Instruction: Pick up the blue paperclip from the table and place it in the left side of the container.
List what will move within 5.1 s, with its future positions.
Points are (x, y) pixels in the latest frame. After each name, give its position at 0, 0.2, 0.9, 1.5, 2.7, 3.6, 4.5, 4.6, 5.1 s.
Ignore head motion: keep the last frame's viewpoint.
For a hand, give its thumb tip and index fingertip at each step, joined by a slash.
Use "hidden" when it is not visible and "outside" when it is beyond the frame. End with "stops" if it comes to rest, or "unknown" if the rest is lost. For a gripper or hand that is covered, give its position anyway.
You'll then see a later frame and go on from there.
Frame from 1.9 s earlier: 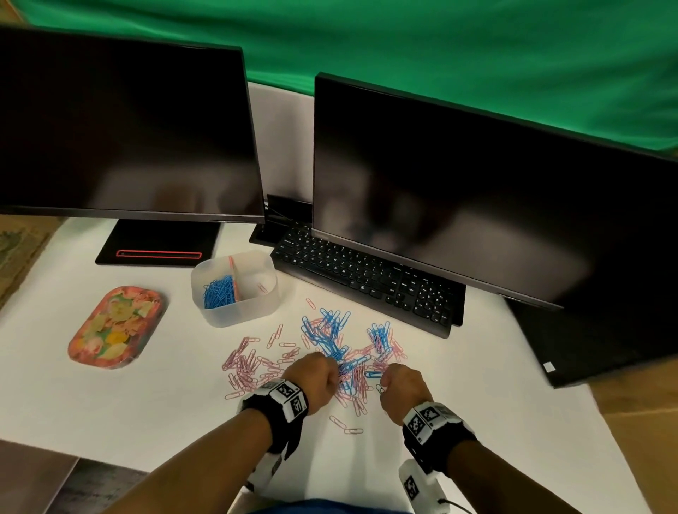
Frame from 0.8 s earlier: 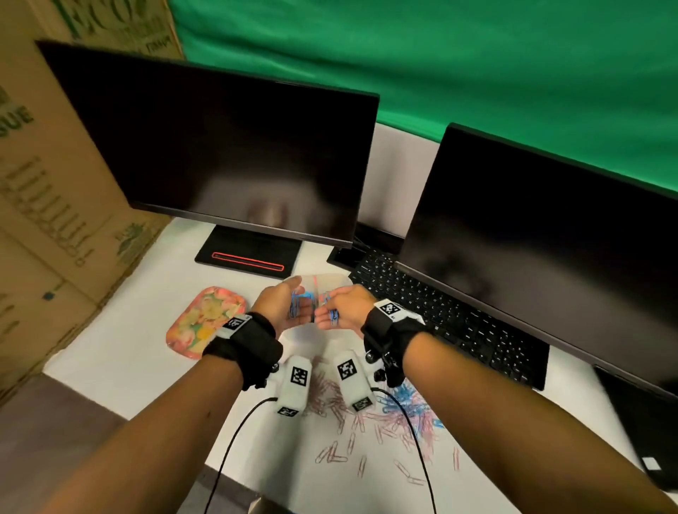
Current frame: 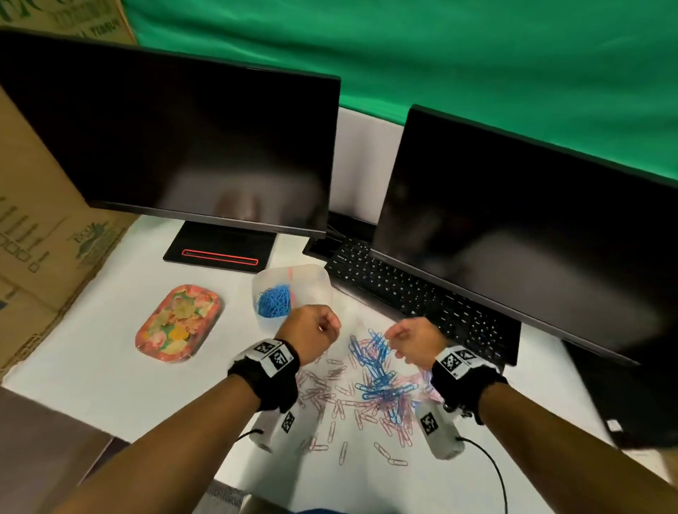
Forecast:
bunch of blue paperclips: hidden hidden hidden (356, 393) (360, 389) (323, 349) hidden hidden hidden
left hand: (334, 332)/(339, 332) (361, 371)/(368, 374) (360, 390)/(358, 390) (342, 381)/(355, 385) (350, 385)/(352, 388) (322, 343)/(332, 345) (274, 264)/(273, 274) (289, 273)/(288, 277) (370, 381)/(377, 372)
right hand: (392, 343)/(384, 344) (429, 378)/(420, 383) (423, 403)/(419, 401) (430, 401)/(421, 393) (432, 414)/(417, 400) (385, 357)/(374, 356) (316, 285)/(307, 284) (345, 301)/(333, 299) (431, 388)/(417, 383)

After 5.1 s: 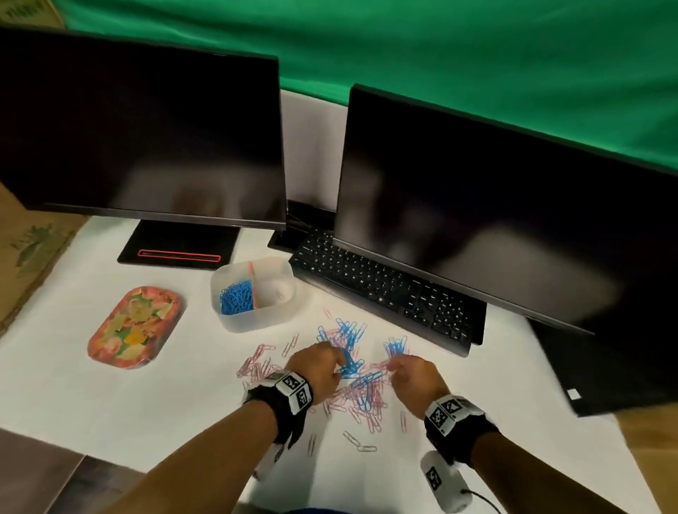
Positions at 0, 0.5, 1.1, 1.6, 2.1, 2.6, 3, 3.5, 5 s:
bunch of blue paperclips: hidden hidden hidden (294, 362) (271, 363) (236, 286) hidden hidden hidden
blue paperclip: hidden hidden hidden (331, 371) (329, 368) (261, 305) hidden hidden hidden
left hand: (338, 371)/(346, 362) (338, 372)/(333, 369) (323, 368)/(334, 353) (290, 355)/(301, 353) (275, 336)/(283, 346) (221, 276)/(233, 284) (223, 261)/(226, 267) (309, 327)/(318, 322) (297, 343)/(307, 350)
right hand: (399, 373)/(385, 369) (392, 406)/(385, 398) (370, 366)/(359, 359) (340, 368)/(337, 358) (341, 370)/(341, 368) (252, 298)/(253, 302) (234, 283)/(238, 283) (356, 341)/(353, 348) (340, 367)/(344, 354)

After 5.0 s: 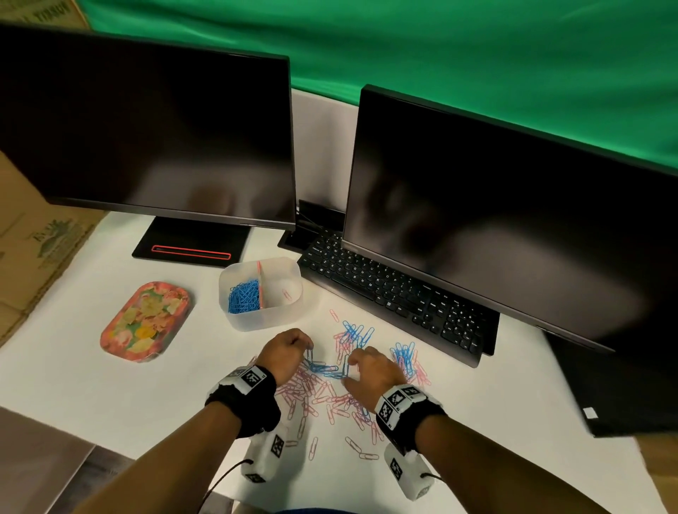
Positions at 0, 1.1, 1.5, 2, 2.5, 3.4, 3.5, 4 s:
bunch of blue paperclips: (318, 367) (239, 274) (239, 274) hidden hidden hidden hidden hidden
blue paperclip: hidden (323, 368) (323, 368) (323, 368) (322, 359) (320, 343) (316, 346) (324, 349)
left hand: (303, 345)/(312, 353) (220, 206)/(230, 220) (228, 212)/(236, 227) (311, 326)/(319, 326) (323, 360)/(326, 352) (315, 349)/(320, 334) (313, 347)/(323, 332) (314, 342)/(320, 341)
right hand: (345, 372)/(350, 358) (356, 372)/(357, 370) (367, 371)/(367, 371) (372, 338)/(365, 327) (373, 346)/(367, 344) (374, 338)/(364, 327) (376, 337)/(366, 330) (363, 349)/(354, 344)

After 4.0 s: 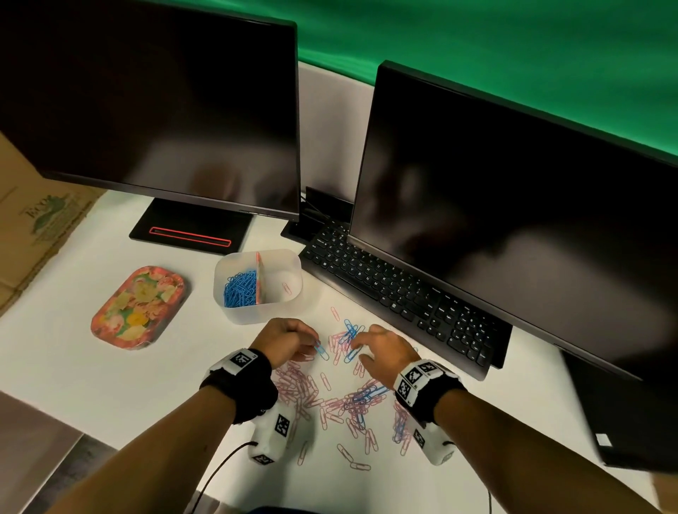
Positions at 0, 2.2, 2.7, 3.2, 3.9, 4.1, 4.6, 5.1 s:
blue paperclip: (321, 351) (239, 279) hidden hidden hidden hidden hidden hidden
left hand: (311, 342)/(317, 341) (227, 289)/(240, 278) (218, 276)/(228, 271) (306, 314)/(314, 310) (352, 382)/(357, 384) (344, 371)/(349, 377) (330, 364)/(347, 363) (350, 368)/(348, 387)
right hand: (363, 352)/(353, 346) (282, 295)/(281, 294) (240, 276)/(242, 278) (387, 330)/(376, 337) (384, 345)/(370, 336) (386, 343)/(378, 342) (390, 374)/(389, 365) (385, 390)/(374, 385)

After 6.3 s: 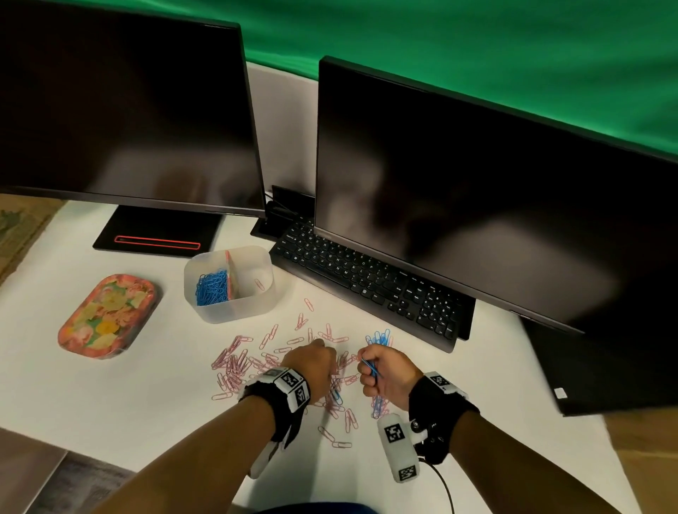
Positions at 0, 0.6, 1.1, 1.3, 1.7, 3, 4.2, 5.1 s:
blue paperclip: hidden (293, 324) (189, 284) hidden hidden hidden hidden hidden
bunch of blue paperclips: (372, 369) (340, 346) (224, 276) hidden hidden hidden hidden hidden
left hand: (327, 368)/(332, 367) (289, 330)/(302, 323) (196, 260)/(205, 262) (193, 250)/(201, 259) (224, 265)/(228, 263) (337, 377)/(342, 376) (214, 256)/(209, 253) (346, 343)/(356, 333)
right hand: (364, 359)/(365, 360) (327, 332)/(319, 333) (224, 265)/(217, 267) (218, 262)/(215, 261) (317, 316)/(308, 311) (379, 401)/(376, 400) (412, 350)/(405, 358) (365, 389)/(356, 370)

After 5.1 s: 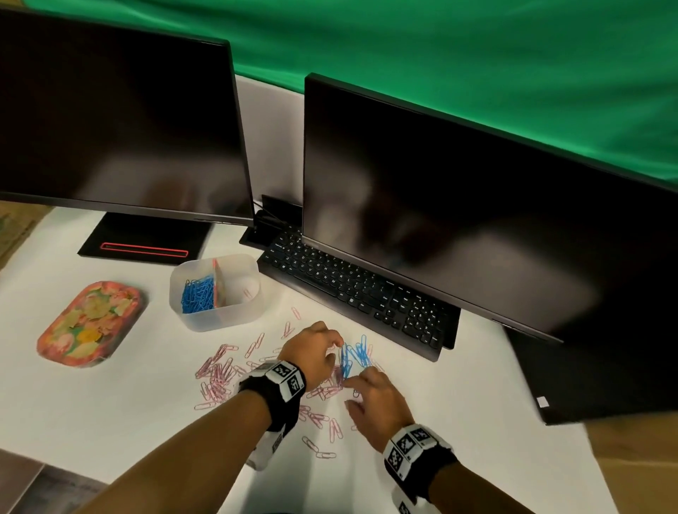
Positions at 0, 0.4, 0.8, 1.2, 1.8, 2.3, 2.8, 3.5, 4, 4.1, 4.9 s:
bunch of blue paperclips: hidden hidden hidden hidden (310, 340) hidden hidden (212, 306) hidden hidden hidden
bunch of blue paperclips: hidden hidden hidden hidden (374, 355) (375, 350) (354, 352) (285, 309) hidden hidden hidden
left hand: (332, 351)/(342, 342) (331, 363)/(348, 349) (324, 369)/(324, 359) (319, 356)/(328, 357) (306, 342)/(313, 343) (332, 361)/(340, 348) (326, 364)/(327, 362) (242, 316)/(241, 304) (171, 273)/(177, 278) (170, 272)/(177, 277) (261, 350)/(262, 347)
right hand: (350, 398)/(342, 379) (363, 358)/(367, 348) (365, 356)/(362, 359) (372, 358)/(369, 359) (377, 357)/(362, 345) (366, 354)/(365, 348) (369, 356)/(357, 347) (274, 318)/(273, 322) (209, 274)/(206, 275) (222, 273)/(217, 268) (363, 382)/(351, 372)

